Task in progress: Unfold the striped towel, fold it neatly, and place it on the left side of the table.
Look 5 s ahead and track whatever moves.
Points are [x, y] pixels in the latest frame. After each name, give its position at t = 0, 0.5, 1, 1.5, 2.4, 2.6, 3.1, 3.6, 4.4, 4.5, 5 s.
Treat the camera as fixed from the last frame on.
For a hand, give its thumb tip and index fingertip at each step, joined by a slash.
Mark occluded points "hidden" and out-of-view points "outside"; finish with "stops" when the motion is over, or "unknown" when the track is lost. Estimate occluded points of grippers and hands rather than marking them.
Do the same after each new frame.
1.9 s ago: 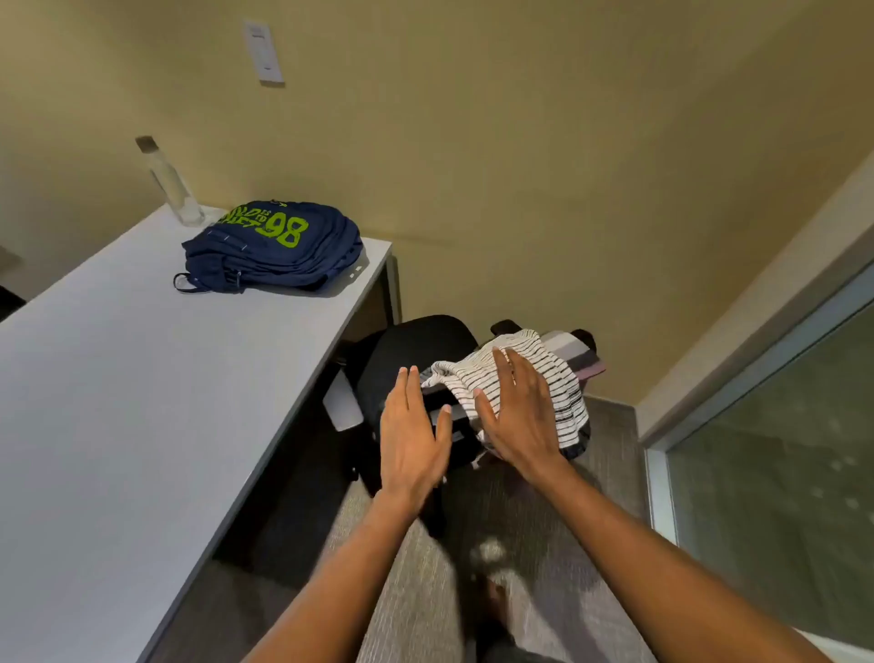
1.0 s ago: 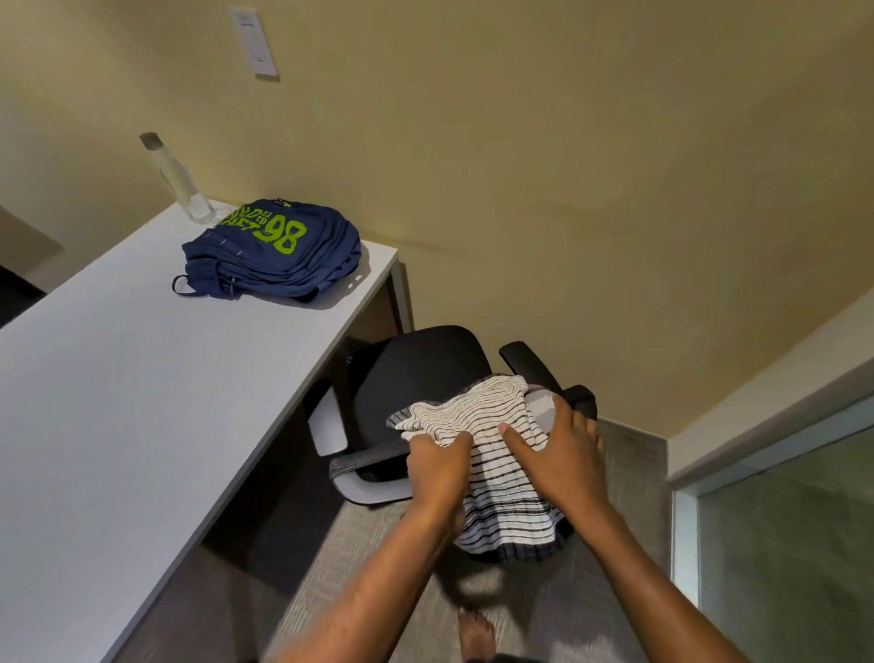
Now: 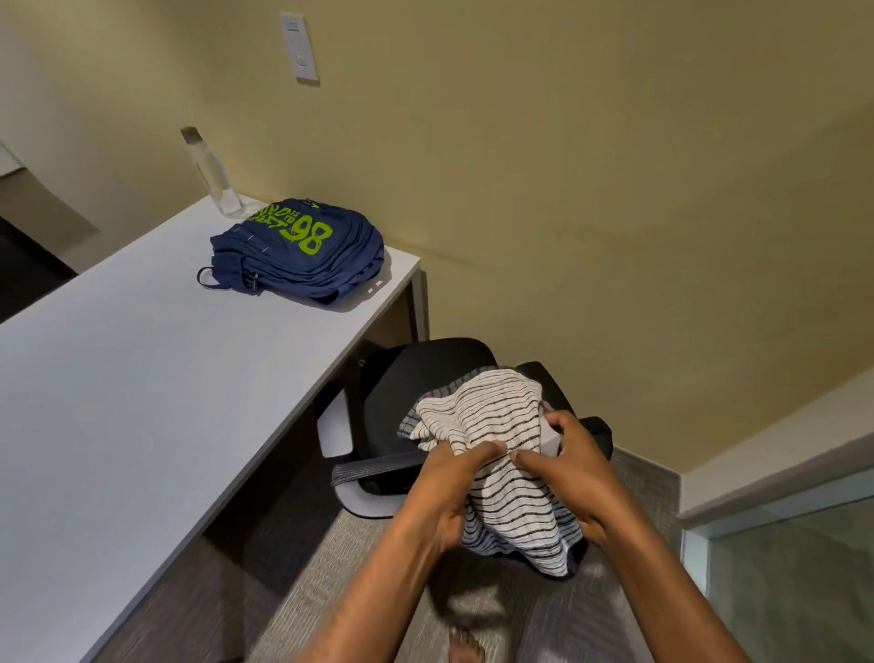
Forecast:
black and white striped towel: [498, 458] [352, 431] [97, 380] [41, 337] [144, 407] [144, 407] [124, 441] [93, 505] [89, 509] [93, 504] [93, 504]
pink garment with gray stripes: [549, 435] [379, 366] [84, 325] [34, 408] [168, 422] [172, 382] [162, 382] [128, 395] [187, 375] [204, 356] [250, 309]
left hand: [506, 449]/[497, 438] [336, 398]/[343, 370] [73, 362]/[73, 337] [37, 332]/[19, 317] [132, 391]/[97, 414] [113, 408]/[100, 422] [29, 460]/[33, 466] [11, 524]/outside [121, 476]/[89, 496] [130, 478]/[88, 493] [140, 477]/[98, 481]
right hand: [509, 453]/[525, 419] [350, 392]/[379, 348] [78, 355]/[117, 319] [26, 326]/[53, 298] [148, 399]/[169, 386] [150, 373]/[161, 381] [160, 367]/[183, 374] [136, 392]/[137, 361] [172, 399]/[170, 385] [190, 379]/[188, 366] [240, 324]/[237, 310]

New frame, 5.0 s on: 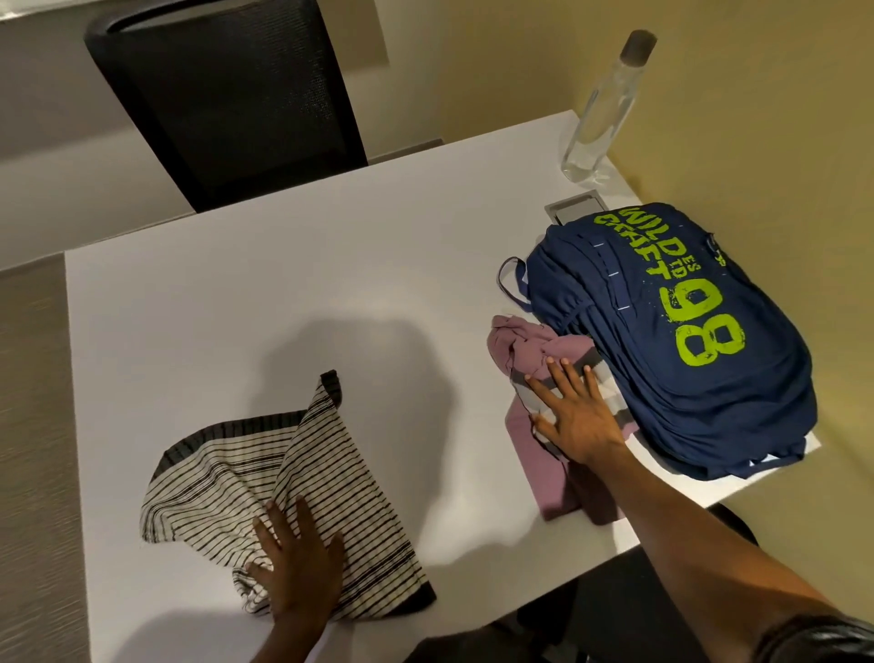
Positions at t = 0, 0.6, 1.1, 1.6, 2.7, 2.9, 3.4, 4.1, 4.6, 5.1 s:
black and white striped towel: [287, 499] [296, 513] [298, 517] [299, 523] [287, 398] [261, 351] [186, 205] [267, 346] [299, 389] [318, 427]
left hand: [340, 541]/[300, 506] [287, 487]/[261, 453] [225, 446]/[218, 412] [231, 459]/[239, 447] [52, 378]/[61, 368] [5, 314]/[7, 305] outside [114, 449]/[119, 445] [183, 549]/[191, 528] [220, 639]/[224, 616]
right hand: [533, 410]/[533, 373] [398, 419]/[407, 375] [271, 423]/[276, 407] [287, 439]/[287, 425] [390, 272]/[399, 281] [401, 199]/[402, 208] [376, 53]/[369, 36] [436, 329]/[430, 326] [475, 420]/[465, 420] [495, 461]/[492, 464]

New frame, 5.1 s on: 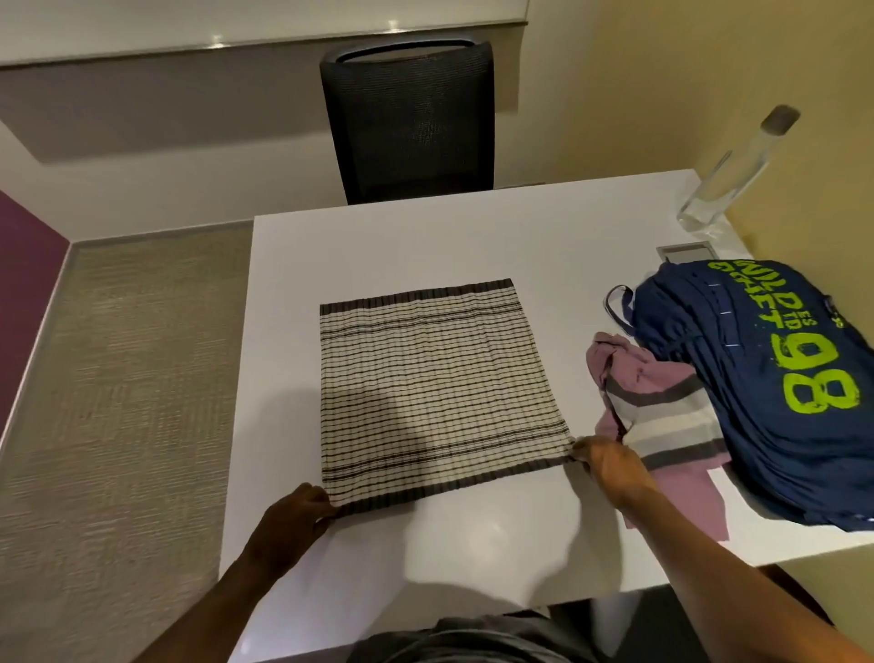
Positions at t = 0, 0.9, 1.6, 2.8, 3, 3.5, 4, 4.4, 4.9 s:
black and white striped towel: [434, 390] [438, 400] [438, 400] [437, 392] [437, 369] [441, 386] [448, 420] [447, 428] [448, 436]
left hand: [327, 542]/[335, 524] [423, 403]/[411, 371] [375, 345]/[371, 322] [329, 305]/[338, 311] [330, 288]/[335, 293] [337, 345]/[338, 340] [328, 433]/[333, 419] [330, 489]/[339, 469] [336, 522]/[345, 502]
right hand: [587, 456]/[581, 460] [438, 408]/[447, 376] [481, 326]/[485, 302] [514, 291]/[512, 294] [523, 269]/[520, 274] [550, 327]/[546, 333] [570, 404]/[565, 399] [583, 462]/[571, 449] [583, 493]/[568, 469]

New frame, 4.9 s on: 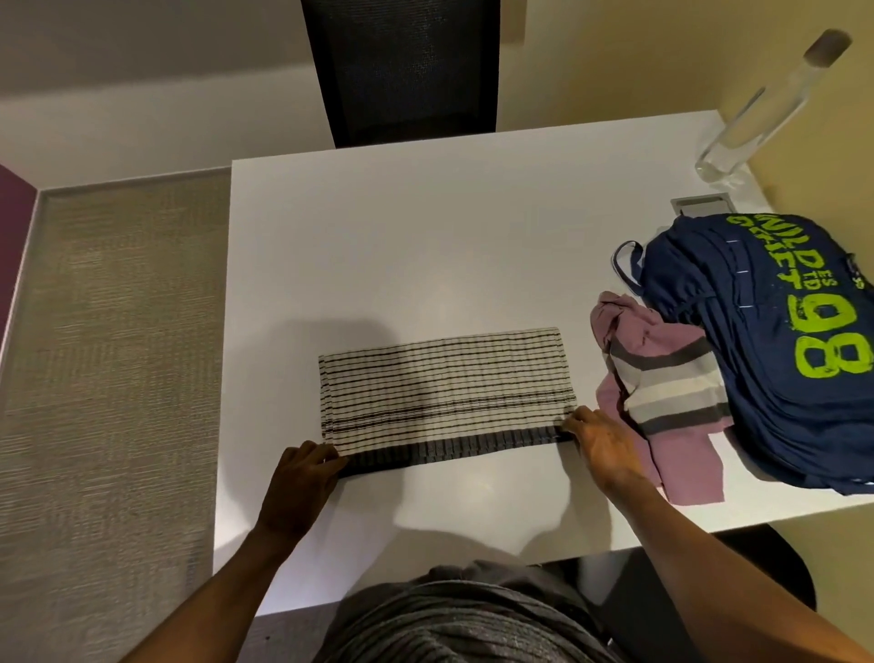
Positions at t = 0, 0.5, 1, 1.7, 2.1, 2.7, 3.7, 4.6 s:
black and white striped towel: [445, 399] [444, 400] [446, 397] [446, 397] [446, 397] [446, 397] [448, 401] [445, 344]
left hand: [331, 486]/[340, 466] [359, 454]/[355, 455] [427, 372]/[418, 341] [365, 367]/[341, 340] [424, 381]/[407, 349] [376, 411]/[352, 381] [345, 359]/[348, 345] [333, 307]/[332, 310]
right hand: [582, 456]/[568, 433] [558, 433]/[561, 421] [432, 366]/[433, 339] [516, 359]/[533, 327] [439, 390]/[450, 353] [518, 395]/[533, 363] [539, 342]/[527, 327] [557, 289]/[555, 289]

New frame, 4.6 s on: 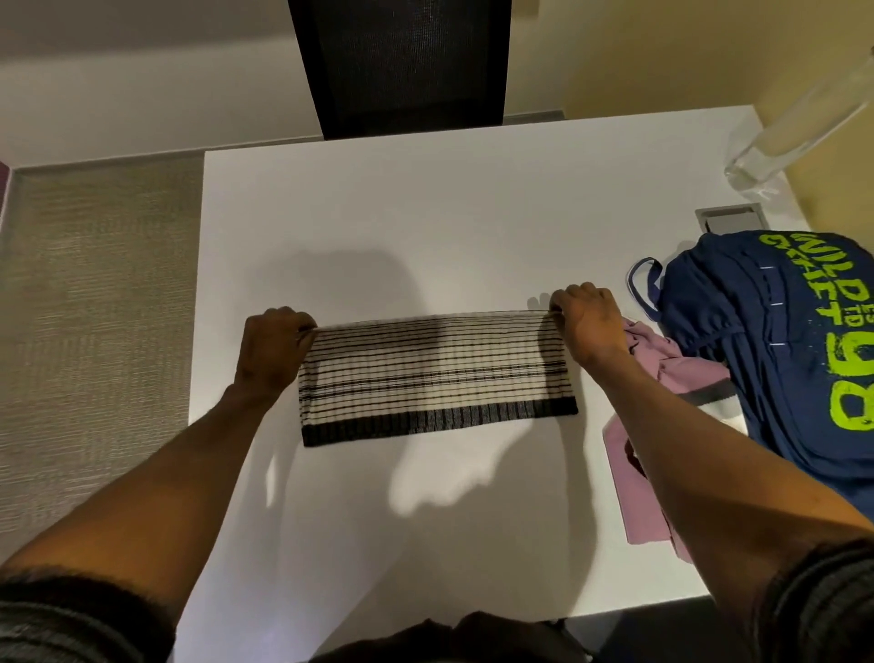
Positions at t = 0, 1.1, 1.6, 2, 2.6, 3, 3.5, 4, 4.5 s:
black and white striped towel: [437, 375] [437, 400] [437, 402] [437, 402] [437, 402] [437, 402] [437, 402] [431, 415] [394, 433]
left hand: [311, 334]/[310, 336] [306, 459]/[314, 440] [410, 422]/[400, 389] [428, 404]/[414, 372] [359, 405]/[336, 372] [407, 396]/[387, 362] [367, 406]/[345, 372] [312, 411]/[309, 402] [272, 413]/[266, 399]
right hand: [565, 317]/[563, 316] [583, 436]/[572, 418] [466, 417]/[471, 382] [426, 409]/[435, 367] [514, 395]/[534, 358] [451, 405]/[464, 365] [508, 401]/[531, 364] [522, 413]/[543, 378] [403, 486]/[415, 432]

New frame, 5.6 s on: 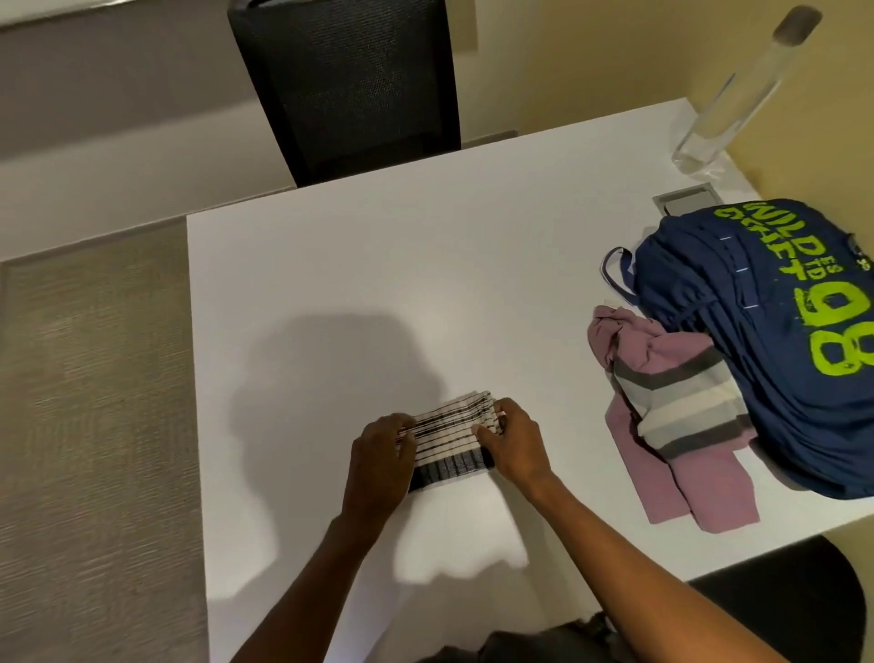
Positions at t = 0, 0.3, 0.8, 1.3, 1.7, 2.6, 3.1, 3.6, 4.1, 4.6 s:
black and white striped towel: [448, 440] [447, 439] [441, 441] [448, 448] [461, 481] [477, 470] [479, 461] [473, 450] [305, 375] [224, 315]
left hand: [406, 436]/[415, 426] [401, 456]/[408, 449] [383, 439]/[381, 422] [394, 459]/[377, 451] [400, 499]/[402, 483] [452, 464]/[447, 449] [474, 490]/[476, 441] [462, 470]/[463, 427] [297, 405]/[295, 366] [225, 348]/[212, 303]
right hand: [479, 426]/[483, 417] [494, 423]/[498, 403] [458, 464]/[454, 428] [450, 521]/[444, 455] [465, 525]/[454, 490] [496, 460]/[513, 445] [498, 451]/[515, 432] [493, 466]/[505, 423] [430, 488]/[436, 441] [422, 487]/[429, 434]

